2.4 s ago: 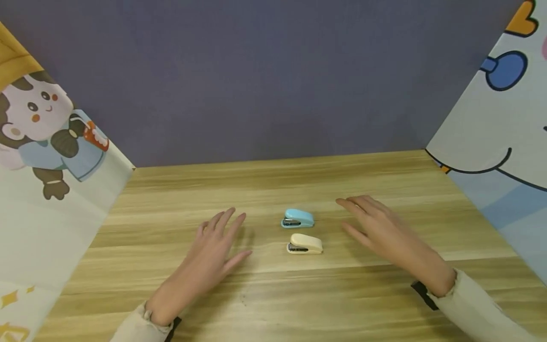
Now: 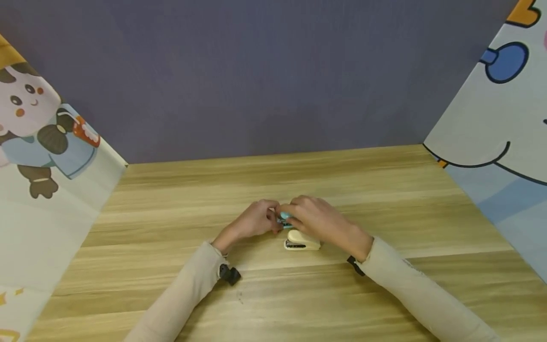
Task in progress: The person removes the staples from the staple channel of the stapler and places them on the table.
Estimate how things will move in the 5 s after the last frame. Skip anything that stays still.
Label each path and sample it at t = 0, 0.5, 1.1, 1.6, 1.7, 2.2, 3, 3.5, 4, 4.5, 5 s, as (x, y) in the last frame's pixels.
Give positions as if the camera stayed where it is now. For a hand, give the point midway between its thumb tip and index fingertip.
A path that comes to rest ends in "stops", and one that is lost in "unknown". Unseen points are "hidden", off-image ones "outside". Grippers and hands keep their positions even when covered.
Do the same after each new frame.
light blue mini stapler: (286, 220) (286, 221) (288, 219) (291, 217) (292, 217) (296, 217) (298, 217) (302, 217) (306, 217) stops
right hand: (285, 218) (285, 219) (289, 216) (291, 210) (291, 209) (304, 206) (315, 205) (324, 205) (332, 208) (331, 206) (336, 189)

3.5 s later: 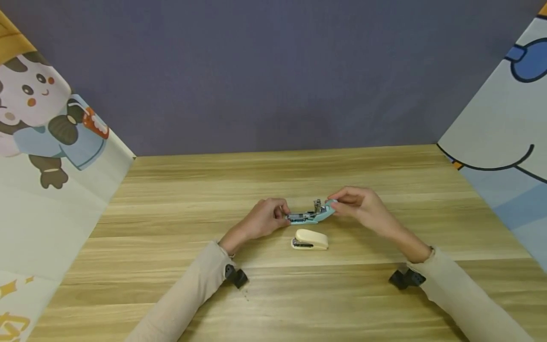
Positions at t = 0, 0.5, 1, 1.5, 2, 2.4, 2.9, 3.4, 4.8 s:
light blue mini stapler: (311, 216) (315, 216) (316, 216) (316, 213) (307, 215) (301, 215) stops
right hand: (334, 204) (342, 208) (341, 206) (348, 189) (307, 200) (302, 213) (305, 211) (305, 212) (300, 211)

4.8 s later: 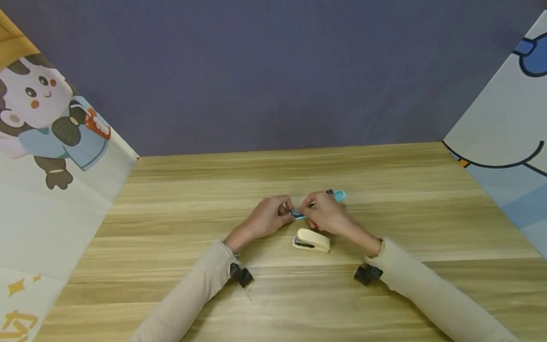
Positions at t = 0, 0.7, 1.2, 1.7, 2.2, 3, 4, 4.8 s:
light blue mini stapler: (303, 215) (302, 207) (305, 207) (315, 204) (318, 202) (320, 212) stops
silver staple strip: (297, 211) (297, 204) (301, 202) (316, 196) (326, 195) (356, 200) (369, 211) (371, 216)
right hand: (302, 210) (305, 205) (311, 202) (325, 197) (335, 196) (367, 201) (379, 211) (382, 219)

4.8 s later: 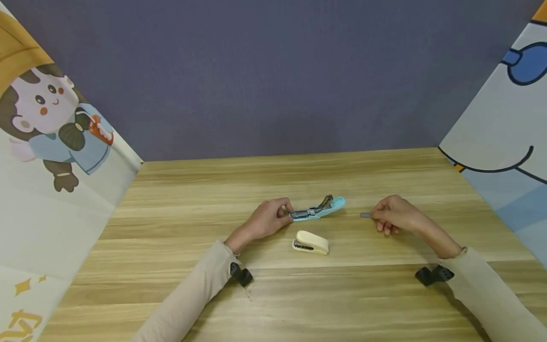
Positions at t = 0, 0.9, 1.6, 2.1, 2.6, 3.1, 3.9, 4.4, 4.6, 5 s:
light blue mini stapler: (317, 211) (315, 199) stops
cream mini stapler: (310, 242) (310, 242) (310, 231) (299, 231) (298, 230) (298, 231) (298, 231) (301, 232) (304, 231) (305, 229)
silver staple strip: (365, 215) hidden (361, 200) stops
left hand: (296, 218) (290, 217) (301, 237) stops
right hand: (375, 218) (367, 217) (316, 216) (299, 229) (298, 228) (300, 227) (303, 229) (305, 227) (308, 225) (307, 222)

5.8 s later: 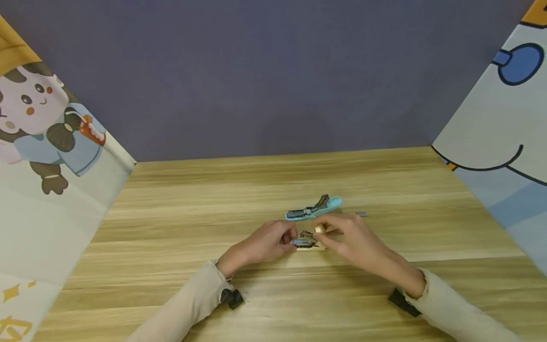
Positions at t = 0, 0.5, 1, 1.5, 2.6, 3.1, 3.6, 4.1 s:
cream mini stapler: (309, 242) (311, 242) (315, 244) (320, 243) (325, 248) (325, 247) (325, 247) (321, 249)
right hand: (317, 234) (323, 234) (332, 235) (343, 234) (355, 244) (350, 236) (343, 229) (323, 242)

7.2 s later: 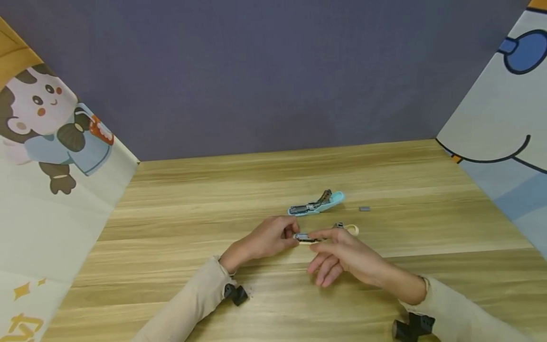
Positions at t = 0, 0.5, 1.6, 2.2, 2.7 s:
cream mini stapler: (322, 237) (324, 232) (322, 229) (323, 231) (308, 235)
silver staple strip: (302, 237) (302, 237) (301, 233) (302, 233) (304, 226)
right hand: (312, 243) (311, 243) (306, 237) (308, 236) (312, 230)

